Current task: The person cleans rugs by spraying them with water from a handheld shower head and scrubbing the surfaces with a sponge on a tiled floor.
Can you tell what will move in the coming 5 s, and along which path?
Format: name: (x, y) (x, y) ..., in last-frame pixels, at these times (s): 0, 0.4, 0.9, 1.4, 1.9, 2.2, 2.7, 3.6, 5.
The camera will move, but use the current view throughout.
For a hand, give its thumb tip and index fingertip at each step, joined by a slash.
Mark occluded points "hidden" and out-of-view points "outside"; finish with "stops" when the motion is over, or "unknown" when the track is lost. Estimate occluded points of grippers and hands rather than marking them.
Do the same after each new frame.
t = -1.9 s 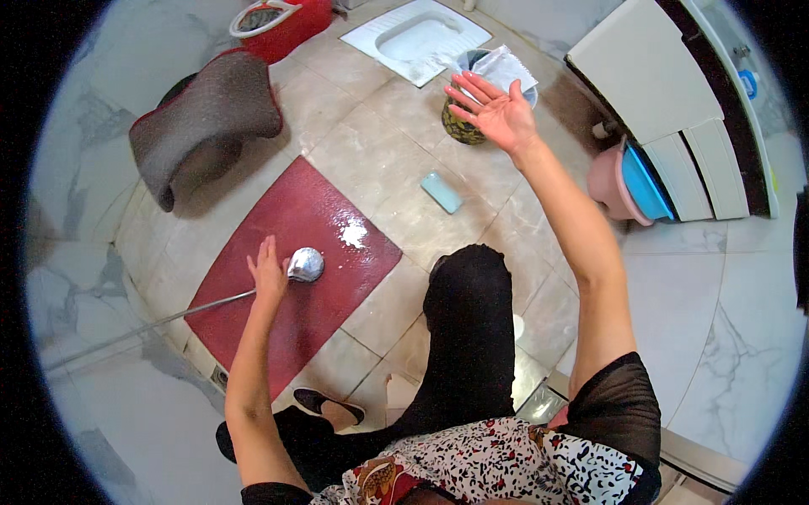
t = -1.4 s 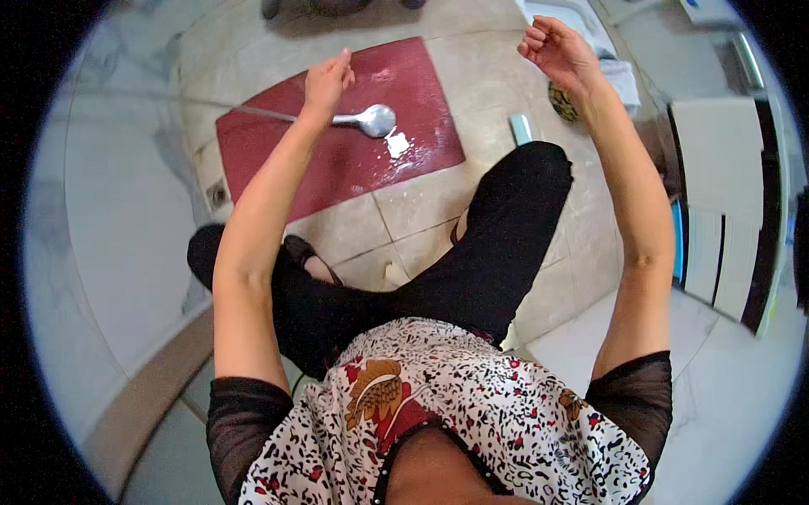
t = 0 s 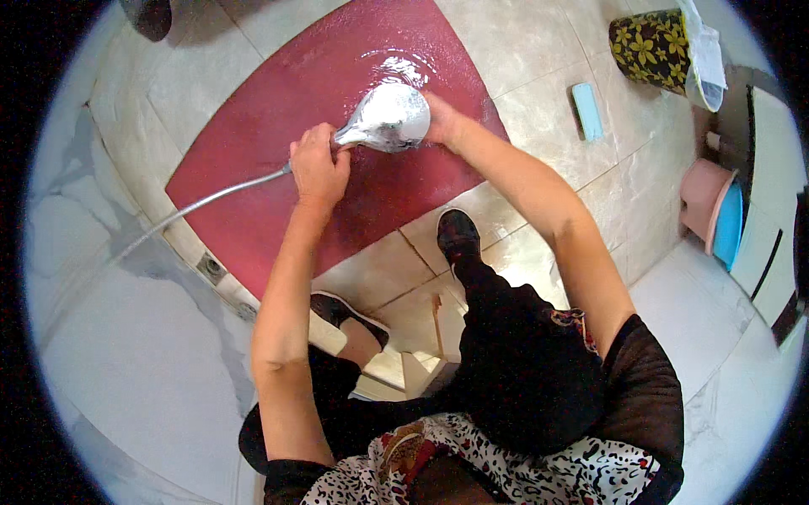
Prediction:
chrome handheld shower head: (379, 122) (379, 91) (416, 82) (428, 69) (376, 115) (318, 126) (458, 69) (457, 94) (411, 87)
left hand: (344, 143)/(334, 137) (347, 119)/(336, 110) (385, 118)/(385, 95) (384, 113)/(384, 110) (330, 65)/(342, 63) (320, 83)/(334, 79) (254, 172)/(231, 164) (415, 187)/(415, 161) (376, 128)/(358, 122)
right hand: (397, 83)/(376, 90) (407, 52)/(378, 51) (414, 80)/(398, 88) (436, 64)/(413, 74) (387, 101)/(372, 119) (328, 116)/(318, 138) (465, 57)/(442, 66) (460, 85)/(444, 87) (509, 118)/(517, 112)

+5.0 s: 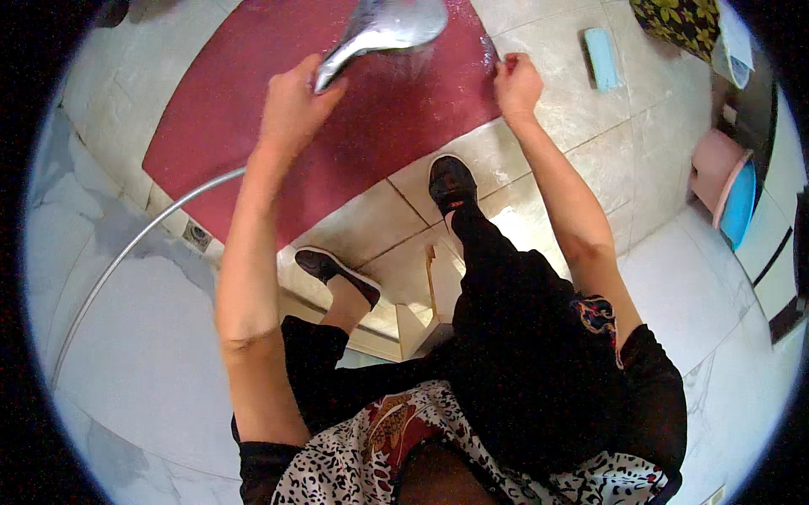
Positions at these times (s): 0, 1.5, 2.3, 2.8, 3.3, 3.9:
red mat with black backing: (344, 107) (268, 110) (262, 133) (256, 149) (249, 155) (256, 90)
chrome handheld shower head: (383, 28) (119, 178) (128, 225) (151, 222) (153, 227) (178, 202)
left hand: (344, 75)/(324, 71) (150, 213)/(150, 226) (155, 259)/(156, 266) (177, 254)/(175, 263) (178, 254)/(177, 261) (197, 236)/(196, 246)
right hand: (501, 60)/(510, 55) outside (247, 224)/(235, 200) (193, 93)/(173, 84) (178, 107)/(174, 103) (245, 60)/(254, 36)

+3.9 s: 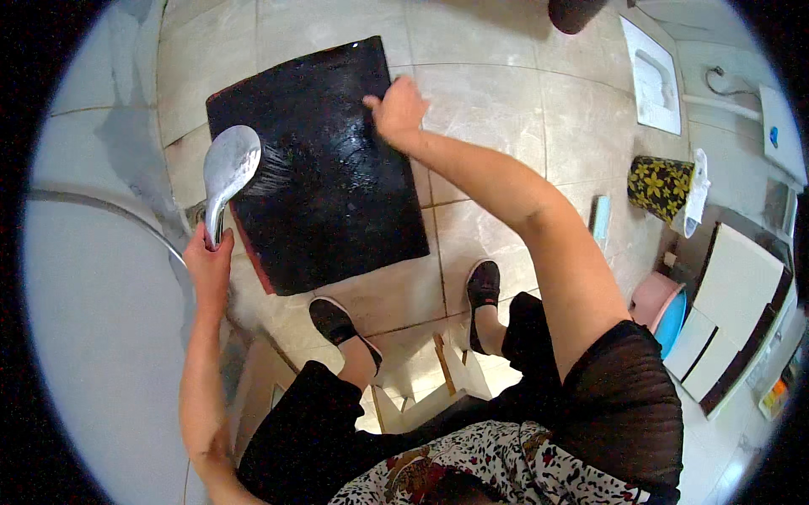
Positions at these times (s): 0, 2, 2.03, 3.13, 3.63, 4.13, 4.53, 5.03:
chrome handheld shower head: (227, 173) (294, 107) (290, 110) (283, 107) (279, 107) stops
light blue scrubbing sponge: (600, 217) (411, 178) (408, 167) (369, 14) (336, 21) (371, 43) (468, 91) (368, 222)
left hand: (227, 225)/(216, 235) (306, 164)/(298, 142) (305, 165)/(297, 143) (304, 157)/(291, 136) (305, 155)/(291, 137) (304, 159)/(292, 139) (302, 144)/(289, 129) (295, 154)/(283, 139)
right hand: (370, 93)/(390, 80) (421, 195)/(403, 164) (422, 188)/(402, 159) (361, 33)/(370, 10) (340, 40)/(337, 17) (370, 67)/(372, 38) (456, 112)/(462, 84) (391, 232)/(365, 217)

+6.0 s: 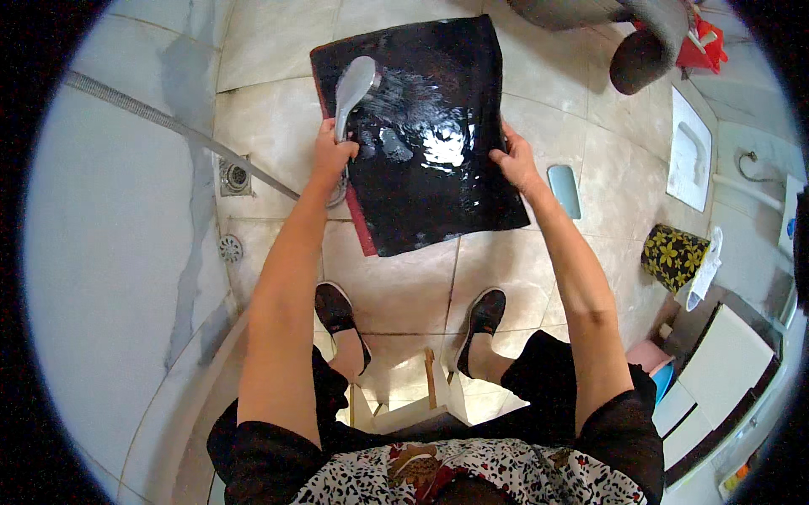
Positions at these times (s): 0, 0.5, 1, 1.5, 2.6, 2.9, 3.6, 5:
red mat with black backing: (417, 136) (384, 139) (371, 145) (371, 145) (371, 145) (371, 145) (371, 145) hidden
chrome handheld shower head: (354, 90) (292, 104) (352, 107) (324, 116) (327, 109) (330, 106) (402, 157) hidden
light blue scrubbing sponge: (564, 191) (564, 191) (562, 182) (395, 136) (375, 171) (406, 238) (352, 21) (540, 145)
left hand: (354, 142)/(346, 120) (319, 141)/(319, 115) (360, 149)/(346, 151) (340, 157)/(335, 159) (346, 148)/(342, 148) (347, 151)/(344, 150) (384, 194)/(374, 184) (198, 152)/(193, 155)
right hand: (492, 151)/(496, 107) (366, 196)/(357, 152) (546, 178)/(573, 160) (387, 149)/(373, 119) (373, 183)/(362, 152) (416, 244)/(386, 240) (352, 24)/(352, 9) outside

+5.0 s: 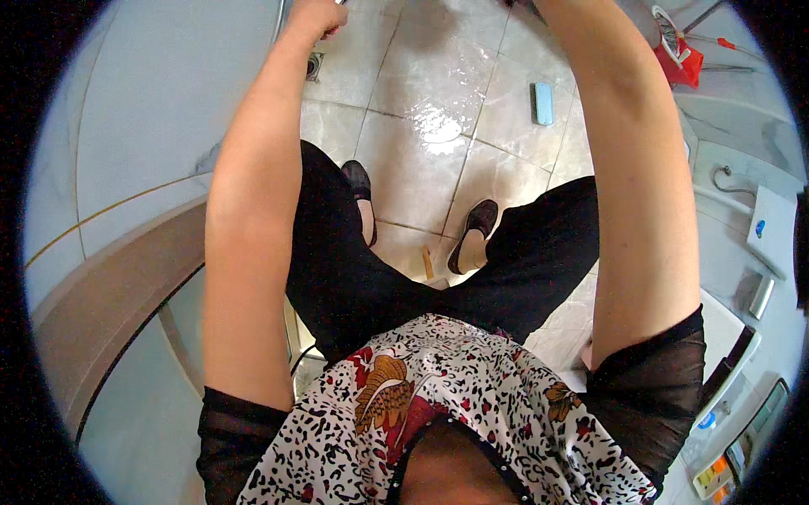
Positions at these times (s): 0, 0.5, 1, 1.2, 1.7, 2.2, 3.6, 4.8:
red mat with black backing: hidden (426, 35) (417, 67) stops
chrome handheld shower head: hidden (376, 5) (379, 21) (387, 38) (390, 44) (400, 50) (427, 85) (425, 87)
light blue scrubbing sponge: (542, 104) (542, 104) (542, 104) (547, 98) (392, 116) (427, 105) outside (406, 5)
left hand: (333, 15)/(325, 17) (360, 28)/(351, 31) (377, 56)/(367, 59) (382, 74)/(376, 71) (390, 72)/(393, 66) (388, 86)/(392, 74) (391, 96)/(396, 91) (390, 95)/(394, 91)
right hand: outside (423, 83)/(424, 80) (518, 95)/(543, 86) (535, 102)/(555, 93) (388, 131)/(369, 122) (432, 124)/(412, 111) outside (403, 32)/(391, 17)

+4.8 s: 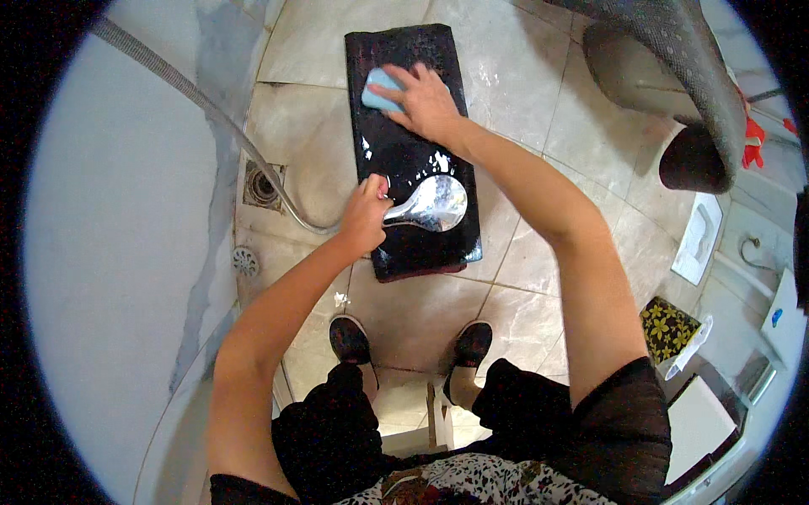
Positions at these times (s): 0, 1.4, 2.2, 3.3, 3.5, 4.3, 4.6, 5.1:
red mat with black backing: (413, 155) (413, 155) (454, 174) (532, 293) (524, 330) outside outside outside
chrome handheld shower head: (429, 206) (431, 170) (502, 386) (354, 121) (393, 124) stops
light blue scrubbing sponge: (389, 91) (539, 219) stops
left hand: (378, 214)/(385, 206) (359, 165)/(342, 162) (379, 244)/(370, 231) (330, 155)/(306, 137) (419, 229)/(403, 238) outside outside outside/(405, 504)
right hand: (392, 106)/(371, 84) (363, 200)/(393, 159) (463, 170)/(442, 150) (596, 242)/(580, 236) (616, 270)/(600, 262) (613, 500)/(581, 498) outside outside

